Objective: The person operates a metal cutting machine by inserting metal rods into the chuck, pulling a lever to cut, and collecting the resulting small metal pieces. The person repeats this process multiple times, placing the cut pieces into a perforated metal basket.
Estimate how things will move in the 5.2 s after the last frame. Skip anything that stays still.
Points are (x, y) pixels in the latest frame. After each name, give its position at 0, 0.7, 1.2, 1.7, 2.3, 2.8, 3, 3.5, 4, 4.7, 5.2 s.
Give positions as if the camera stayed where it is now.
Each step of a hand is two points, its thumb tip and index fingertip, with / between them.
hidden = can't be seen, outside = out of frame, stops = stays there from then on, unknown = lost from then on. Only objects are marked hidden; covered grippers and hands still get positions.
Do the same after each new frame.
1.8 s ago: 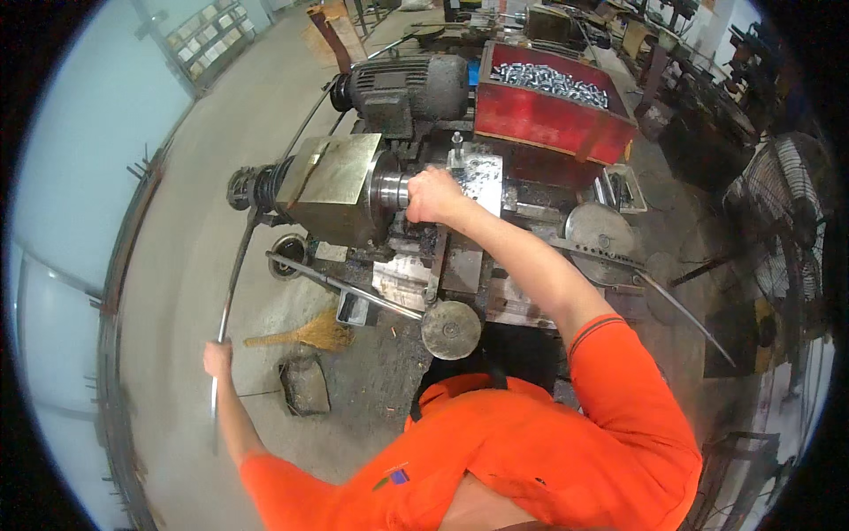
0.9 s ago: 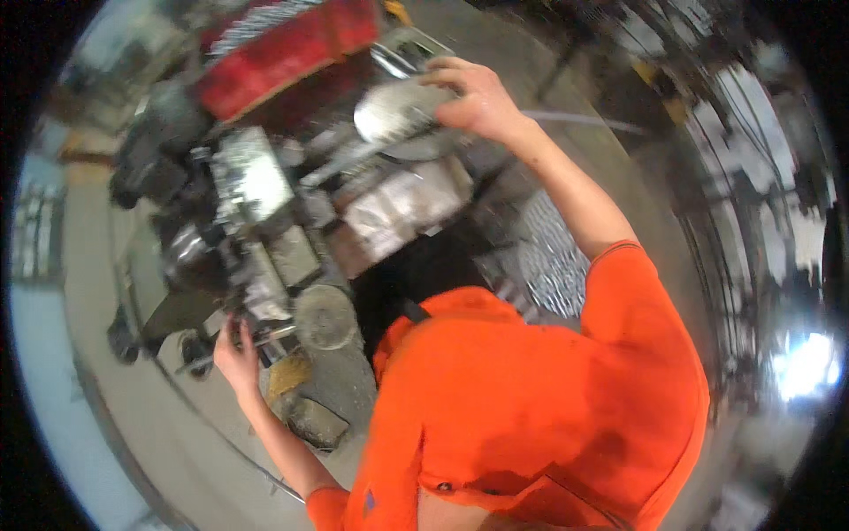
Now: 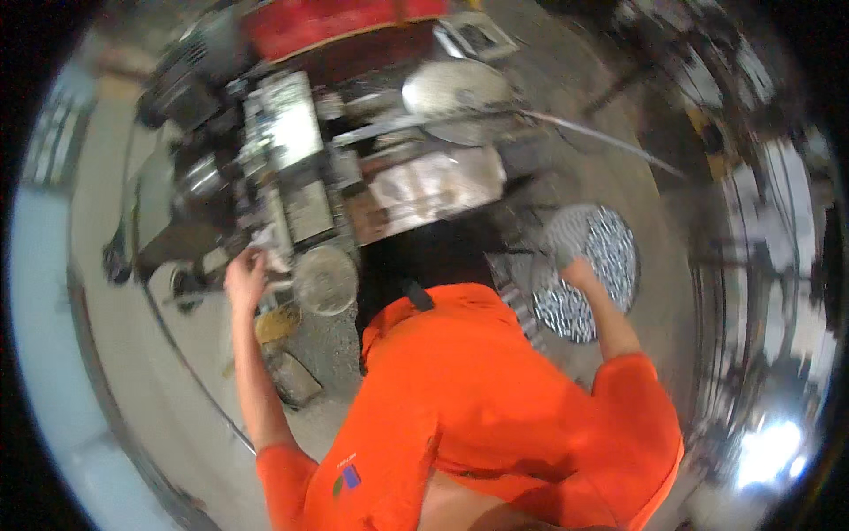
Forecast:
long curved steel lever: (179, 352) (179, 352) (179, 352) (179, 352) (174, 363) (166, 340) stops
bent steel lever with large disc: (604, 137) (604, 137) (604, 137) (604, 137) (604, 137) (604, 137) (604, 137) (597, 149) (530, 213) (607, 141) (610, 141)
steel tool carriage block: (285, 122) (285, 122) (285, 122) (285, 122) (285, 122) (285, 122) (285, 122) (312, 115) (285, 123) (289, 120) (282, 118)
small metal cylinder: hidden (330, 214) (290, 218) (244, 147) (246, 153) stops
left hand: (260, 254)/(256, 251) (313, 218)/(333, 238) (270, 220)/(289, 236) (190, 394)/(179, 388) (196, 426)/(196, 427) (239, 327)/(232, 328) (269, 307)/(256, 300) (200, 303)/(209, 304) (200, 283)/(205, 286) (205, 280)/(215, 282) (270, 284)/(267, 300)
right hand: (561, 271)/(567, 271) (360, 253)/(323, 239) (312, 254)/(289, 250) (249, 160)/(249, 155) (248, 161)/(253, 158) (310, 167)/(287, 151) (456, 138)/(437, 117) (607, 168)/(614, 159) (538, 261)/(538, 250) (603, 146)/(615, 125) (517, 234)/(516, 213)

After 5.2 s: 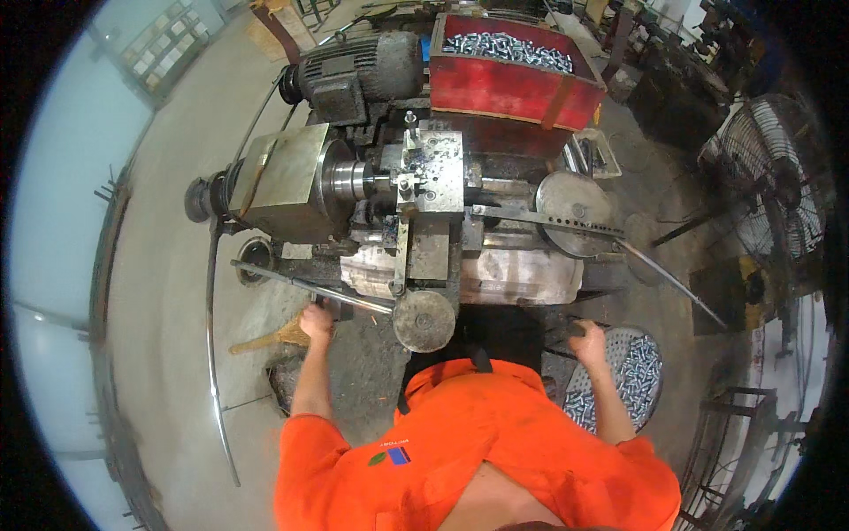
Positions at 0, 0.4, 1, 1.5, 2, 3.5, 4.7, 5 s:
long curved steel lever: (210, 292) (210, 292) (215, 299) (228, 288) (227, 266) (223, 302) (237, 332) (237, 317)
thin dark metal pick: (562, 337) hidden hidden hidden hidden (576, 356) hidden hidden
left hand: (333, 297)/(322, 310) (328, 312)/(314, 311) (215, 359)/(207, 363) (243, 363)/(234, 373) (247, 333)/(245, 332) (245, 330)/(233, 316) (229, 341)/(220, 325) (260, 385)/(246, 378)
right hand: (573, 338)/(578, 321) (577, 283)/(574, 264) (382, 194)/(385, 184) (374, 200)/(373, 188) (528, 86)/(515, 50) (589, 354)/(583, 342) (392, 190)/(392, 179) (385, 186)/(385, 181)

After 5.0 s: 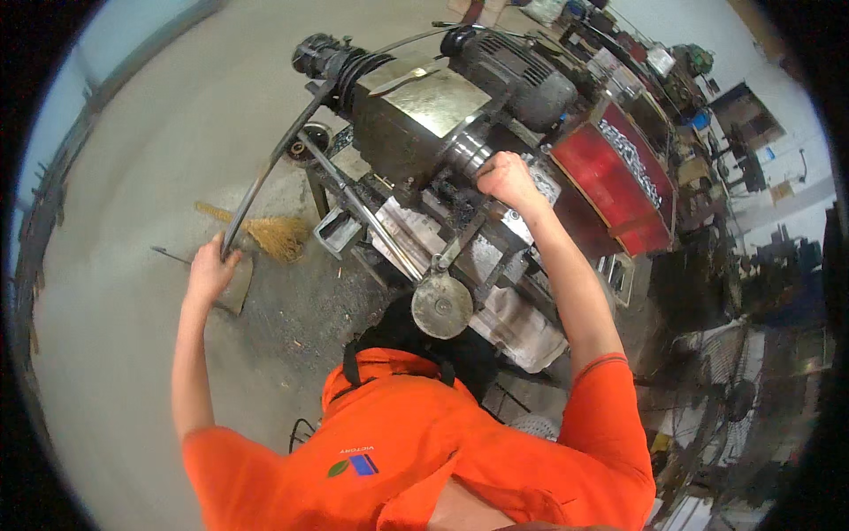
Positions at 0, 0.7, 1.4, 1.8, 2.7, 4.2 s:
long curved steel lever: (263, 177) (238, 137) (252, 136) (252, 136) (252, 136) (259, 147)
bent steel lever with large disc: (619, 409) (619, 409) (610, 407) (543, 410) (617, 402) (622, 406)
left hand: (233, 254)/(223, 237) (210, 173)/(209, 159) (308, 196)/(302, 189) (330, 163)/(325, 173) (330, 161)/(329, 179) (224, 215)/(207, 226)
right hand: (484, 180)/(485, 176) (504, 213)/(505, 192) (600, 420)/(610, 416) (518, 436)/(523, 428) (602, 401)/(627, 394) (467, 184)/(470, 174)

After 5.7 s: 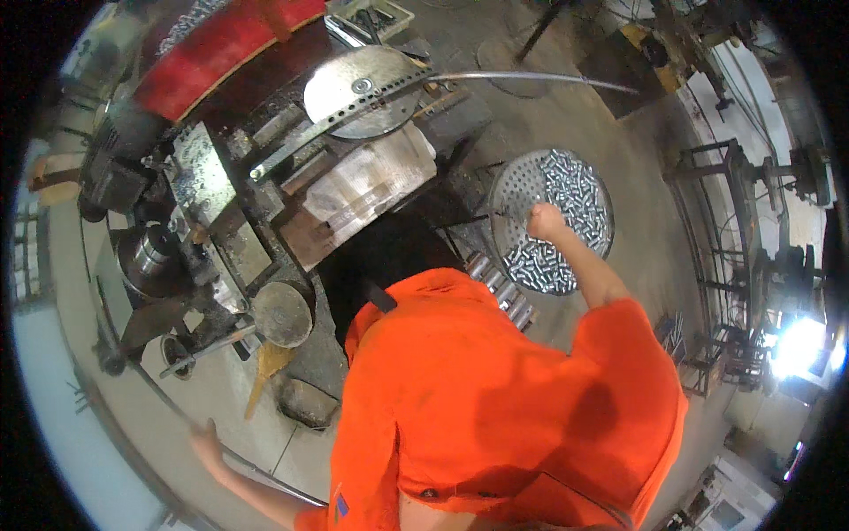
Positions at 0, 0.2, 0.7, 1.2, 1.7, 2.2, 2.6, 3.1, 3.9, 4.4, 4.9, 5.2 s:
long curved steel lever: (179, 412) (165, 408) (165, 408) (165, 408) (195, 408) (177, 432) (169, 417) stops
bent steel lever with large disc: (537, 76) (537, 76) (537, 76) (537, 76) (537, 76) (537, 76) (537, 76) (541, 76) (461, 187) (522, 92) (531, 83) (531, 83)
small metal cylinder: hidden hidden (262, 279) (175, 215) (178, 217) stops
thin dark metal pick: (515, 216) (457, 201) hidden hidden hidden hidden hidden hidden hidden hidden (458, 180) (447, 193)
left hand: (201, 419)/(193, 419) (178, 385)/(172, 376) (243, 293)/(268, 297) (183, 417)/(175, 409) (257, 448)/(250, 450) (208, 459)/(201, 458) (256, 349)/(245, 350) (212, 367)/(211, 367) (187, 348)/(198, 346) (191, 342)/(204, 340) (246, 339)/(240, 349) (260, 328)/(256, 338)
right hand: (529, 223)/(528, 217) (463, 213)/(450, 203) (291, 311)/(259, 306) (187, 229)/(186, 218) (186, 230)/(184, 223) (190, 235)/(179, 230) (353, 149)/(333, 133) (548, 91)/(550, 72) (497, 241)/(496, 229) (551, 103)/(558, 85) (477, 190)/(473, 167) (464, 202)/(456, 186)

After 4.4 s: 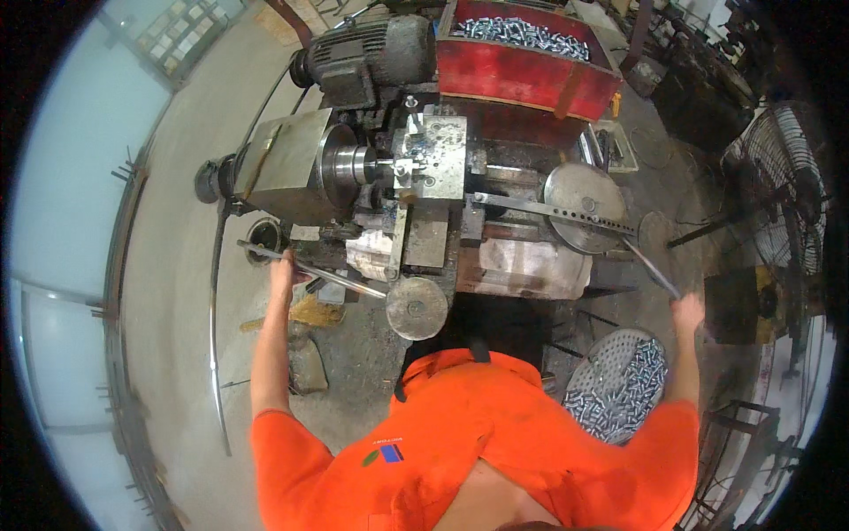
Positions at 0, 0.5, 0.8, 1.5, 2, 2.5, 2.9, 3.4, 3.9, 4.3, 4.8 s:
long curved steel lever: (214, 272) (214, 272) (214, 272) (214, 272) (226, 279) (229, 264) (232, 278) stops
small metal cylinder: hidden hidden hidden hidden hidden hidden hidden hidden (437, 282) (419, 268) (379, 161)
thin dark metal pick: hidden (581, 314) (569, 318) hidden hidden hidden hidden (587, 368) hidden hidden hidden
left hand: (288, 247)/(297, 256) (324, 286)/(310, 287) (341, 289)/(329, 292) (205, 299)/(200, 299) (246, 339)/(243, 341) (236, 313)/(235, 312) (228, 308)/(231, 301) (237, 317)/(232, 309) (409, 260)/(426, 283) (413, 270)/(406, 284) (257, 271)/(256, 262)
right hand: (675, 303)/(689, 292) (588, 331)/(597, 312) (575, 333)/(578, 318) (393, 180)/(390, 168) (439, 135)/(446, 126) (637, 207)/(638, 181) (588, 403)/(590, 398) (588, 389)/(590, 388) (470, 321)/(445, 295) (428, 309)/(415, 290) (395, 194)/(392, 182)

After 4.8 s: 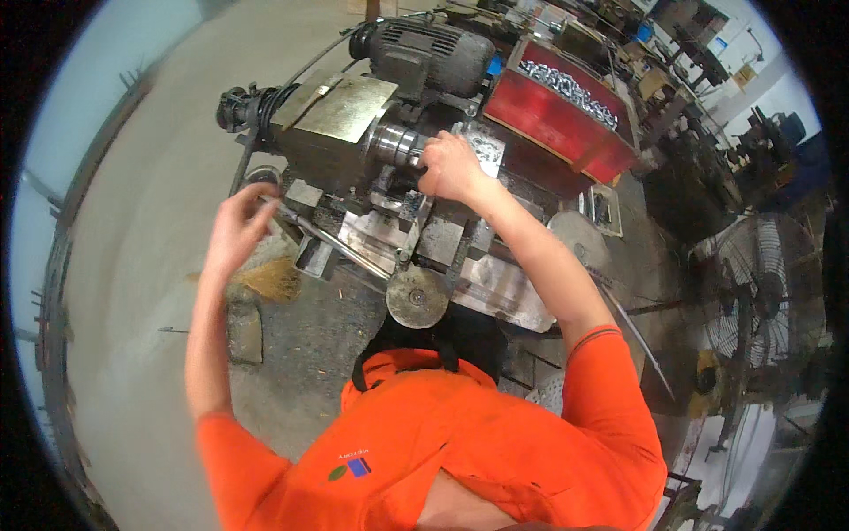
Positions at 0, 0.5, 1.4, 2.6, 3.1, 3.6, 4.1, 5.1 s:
long curved steel lever: (236, 183) (227, 229) (199, 205) (199, 205) (199, 205) (199, 205) (199, 205) (227, 202)
straight steel lever with small disc: (328, 238) (328, 238) (328, 238) (311, 228) stops
bent steel lever with large disc: (643, 340) (643, 340) (643, 340) (555, 360) (630, 346) (642, 343) stops
steel tool carriage block: (480, 155) (480, 155) (480, 155) (474, 166) (471, 168) stops
left hand: (274, 207)/(274, 197) (225, 312)/(213, 310) (294, 270)/(287, 258) (280, 195)/(282, 209) (286, 198)/(289, 215) (306, 256)/(292, 258) (305, 266)/(295, 257) (225, 283)/(218, 288)
right hand: (430, 185)/(429, 174) (422, 162)/(426, 156) (525, 257)/(521, 232) (531, 409)/(534, 400) (631, 360)/(649, 351) (570, 363)/(581, 350) (578, 287)/(583, 270) (493, 124)/(494, 115)

